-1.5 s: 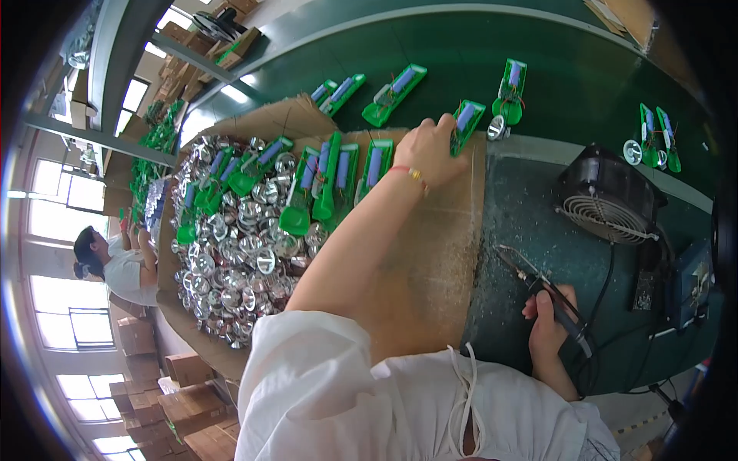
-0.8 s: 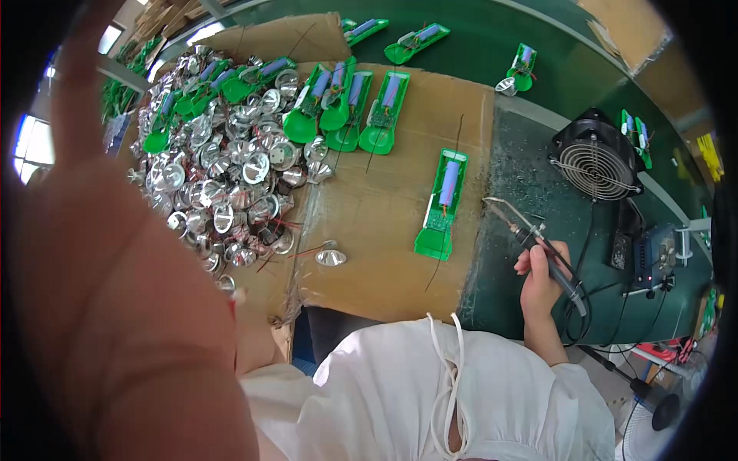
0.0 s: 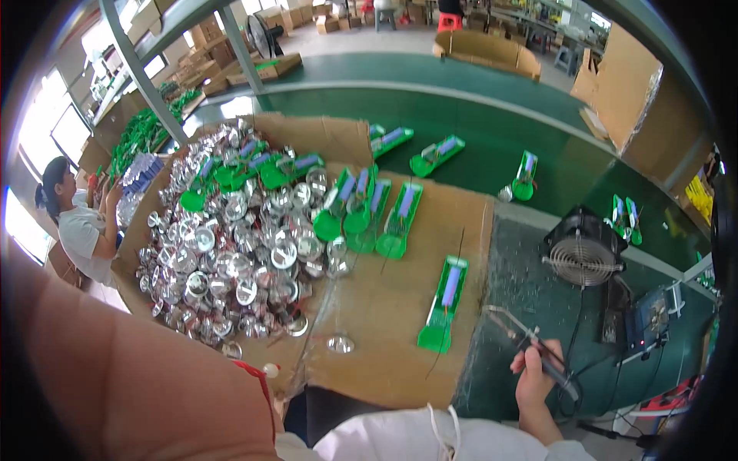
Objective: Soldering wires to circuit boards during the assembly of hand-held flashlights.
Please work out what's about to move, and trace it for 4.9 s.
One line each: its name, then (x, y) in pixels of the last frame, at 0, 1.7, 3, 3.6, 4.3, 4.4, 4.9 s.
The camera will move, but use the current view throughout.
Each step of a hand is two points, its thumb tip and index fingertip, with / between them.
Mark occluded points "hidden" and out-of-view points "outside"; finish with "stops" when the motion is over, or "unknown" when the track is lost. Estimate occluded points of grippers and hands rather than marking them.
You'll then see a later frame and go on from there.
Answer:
soldering iron: (540, 355) (512, 376) (505, 366) (532, 356) (531, 348) (538, 350) (530, 349)
green flashlight housing with battery: (437, 154) (437, 154) (437, 154) (437, 154) (476, 181) (477, 215) (451, 300)
silver reflector cup with wires: (339, 343) (422, 362) (427, 358) (431, 357) (525, 197) stops
left hand: (180, 417)/(109, 236) (431, 341)/(426, 339) (434, 337)/(427, 338) (419, 338)/(414, 340) (467, 203)/(461, 184) (470, 245)/(465, 221) (348, 280)/(326, 263)
right hand: (534, 346)/(534, 347) (489, 367)/(497, 363) (494, 357)/(497, 355) (525, 349)/(528, 346) (523, 339)/(525, 340) stops

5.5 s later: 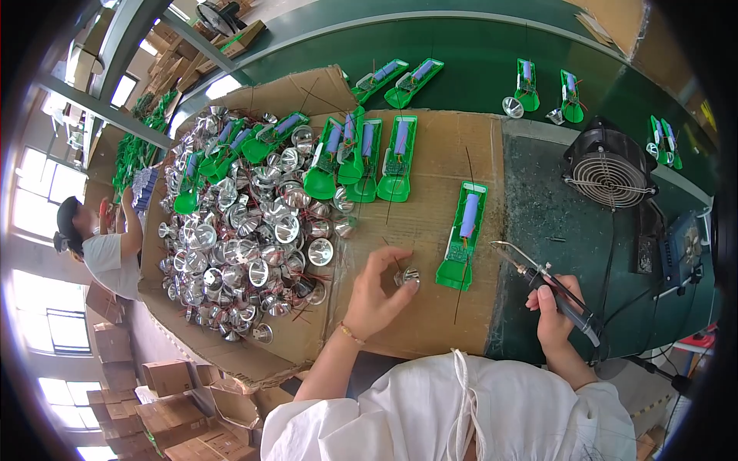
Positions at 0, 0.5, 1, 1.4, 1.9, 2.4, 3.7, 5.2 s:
soldering iron: (553, 293) (550, 303) (541, 307) (531, 301) (533, 296) (536, 302) (570, 288) (564, 295)
green flashlight housing with battery: (464, 234) (464, 234) (464, 234) (464, 234) (464, 234) (464, 234) (506, 132) (533, 88)
silver reflector cup with wires: (407, 278) (417, 280) (436, 285) hidden hidden hidden hidden (533, 109)
silver reflector cup with wires: (344, 227) (344, 227) (344, 227) (344, 227) (344, 227) (344, 227) (344, 227) (409, 251)
left hand: (416, 287)/(408, 253) (385, 256)/(385, 245) (425, 273)/(423, 268) (442, 263)/(435, 265) (443, 260)/(435, 262) (443, 269)/(442, 266) (492, 171)/(488, 160) (414, 267)/(407, 261)
right hand: (543, 284)/(547, 280) (538, 292)/(544, 288) (527, 300)/(533, 293) (511, 292)/(519, 288) (516, 283)/(520, 282) (519, 293)/(523, 289) (558, 275)/(561, 274) (555, 284)/(558, 280)

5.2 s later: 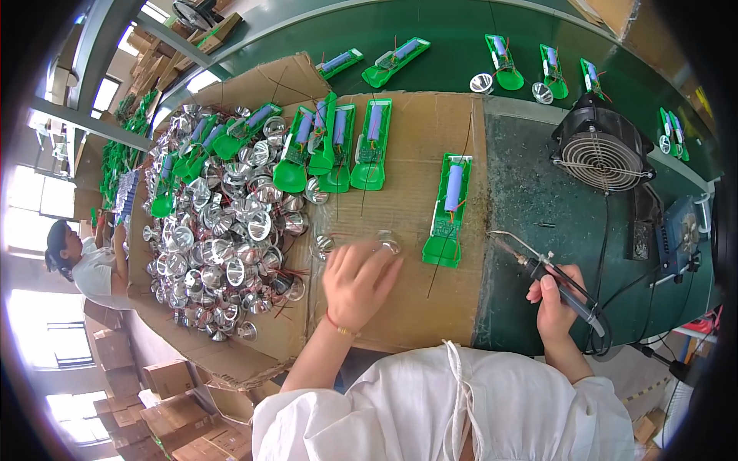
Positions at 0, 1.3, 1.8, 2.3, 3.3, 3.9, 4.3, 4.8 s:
soldering iron: (556, 286) (527, 284) (529, 266) (527, 273) (542, 274) (531, 281) (535, 283) (554, 274)
silver reflector cup with wires: (387, 243) hidden hidden hidden (397, 253) stops
left hand: (394, 259)/(385, 253) (436, 243)/(428, 242) (435, 240)/(426, 242) (436, 238)/(424, 242) (426, 238)/(422, 234) (432, 246)/(429, 245) (433, 243)/(429, 245) (425, 169)/(421, 164)
right hand: (546, 274)/(550, 269) (505, 274)/(513, 268) (508, 253)/(510, 255) (506, 258)/(509, 258) (531, 264)/(534, 263) (510, 269)/(515, 263) (517, 268)/(522, 265) (540, 262)/(544, 259)

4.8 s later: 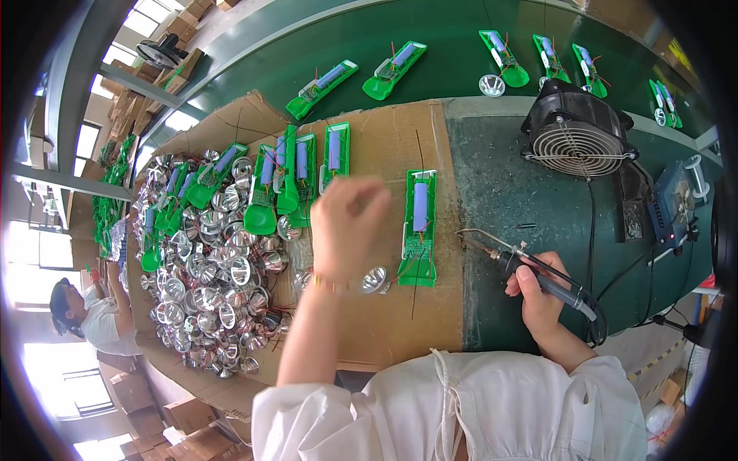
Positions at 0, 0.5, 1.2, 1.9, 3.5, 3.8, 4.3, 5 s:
soldering iron: (537, 277) (545, 272) (546, 267) (546, 262) (536, 273) (529, 283) (517, 303) (503, 306)
green flashlight housing with battery: (419, 226) (415, 230) (413, 231) (420, 199) (515, 63) stops
silver reflector cup with wires: (302, 282) (302, 282) (302, 282) (302, 282) (302, 282) (302, 282) (367, 323) (378, 319)
silver reflector cup with wires: hidden hidden hidden hidden (293, 257) (331, 256) stops
left hand: (385, 193)/(380, 188) (407, 174)/(400, 173) (412, 176)/(414, 173) (435, 248)/(426, 192) (309, 291)/(283, 277) (341, 304)/(321, 275) (365, 290)/(362, 287) (402, 273)/(394, 276)

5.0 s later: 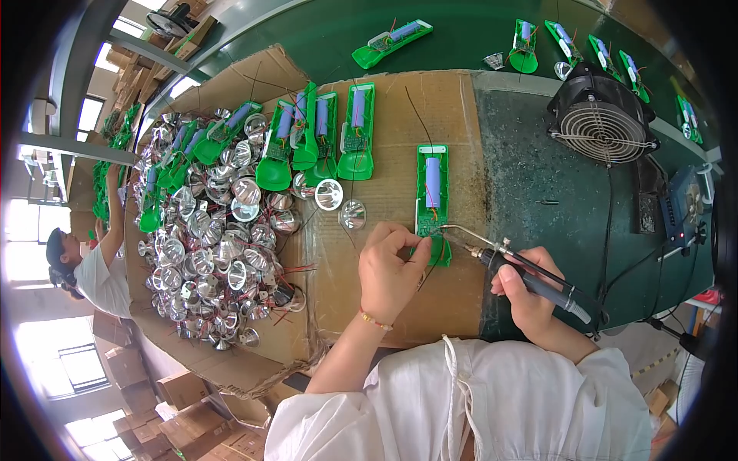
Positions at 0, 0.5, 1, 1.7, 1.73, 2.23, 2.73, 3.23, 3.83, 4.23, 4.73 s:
soldering iron: (528, 279) (533, 279) (527, 277) (529, 266) (529, 266) (563, 256) (560, 247) (565, 234) (554, 247) (562, 246) (566, 244)
green flashlight housing with battery: (432, 204) (432, 204) (432, 204) (432, 204) (432, 204) (449, 171) (522, 27) stops
green flashlight housing with battery: (392, 43) (392, 43) (392, 43) (392, 43) (392, 43) (392, 43) (439, 28) (448, 73) (428, 95) (445, 192) (442, 185)
silver reflector cup with wires: (401, 284) (413, 278) (419, 279) (423, 276) (423, 277) (447, 246) (508, 55) stops
left hand: (425, 239)/(417, 241) (412, 275)/(404, 258) (418, 252)/(412, 253) (419, 241)/(413, 248) (419, 241)/(413, 248) (430, 210)/(421, 216) (417, 48)/(406, 27) (448, 189)/(432, 156) (429, 54)/(397, 46) (437, 154)/(441, 121) (425, 77)/(426, 62)
right hand: (502, 266)/(510, 261) (511, 270)/(517, 263) (504, 267)/(511, 259) (506, 252)/(511, 251) (507, 253)/(511, 251) (550, 242)/(553, 240) (545, 236)/(549, 235) (555, 225)/(555, 225) (538, 233)/(542, 233) (548, 235)/(550, 235) (552, 230)/(554, 230)

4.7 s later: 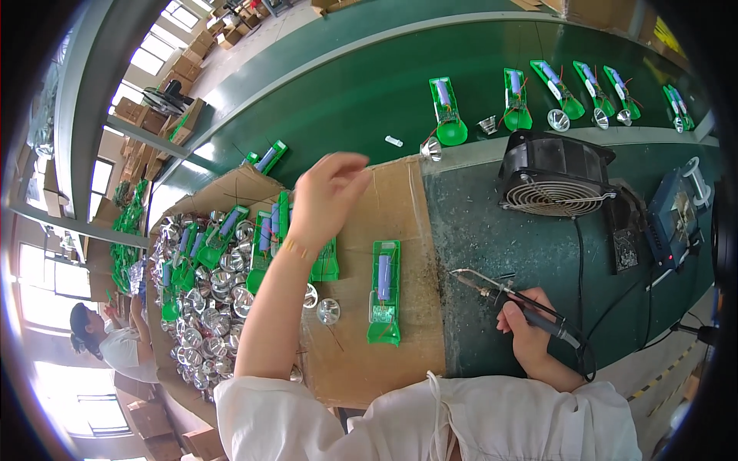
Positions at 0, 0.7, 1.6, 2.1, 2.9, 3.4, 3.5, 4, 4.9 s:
soldering iron: (525, 310) (520, 315) (529, 311) (535, 306) (515, 312) (502, 328) (504, 325) (503, 343) (483, 381)
green flashlight housing with battery: (384, 292) (384, 292) (385, 306) (424, 301) (430, 294) (380, 311) (395, 320) stops
small white plastic piece: (393, 141) (379, 178) hidden hidden hidden hidden hidden hidden hidden
left hand: (366, 182)/(365, 164) (373, 175)/(374, 170) (399, 246)/(381, 246) (393, 255)/(393, 250) (394, 252)/(391, 247) (391, 255)/(399, 251) (386, 263)/(394, 255) (327, 337)/(327, 333) (392, 355)/(390, 356)
right hand: (508, 301)/(513, 298) (505, 306)/(511, 304) (510, 299)/(512, 297) (521, 295)/(521, 291) (500, 306)/(503, 285) (490, 326)/(492, 300) (495, 324)/(495, 299) (497, 341)/(495, 324) (455, 376)/(465, 365)

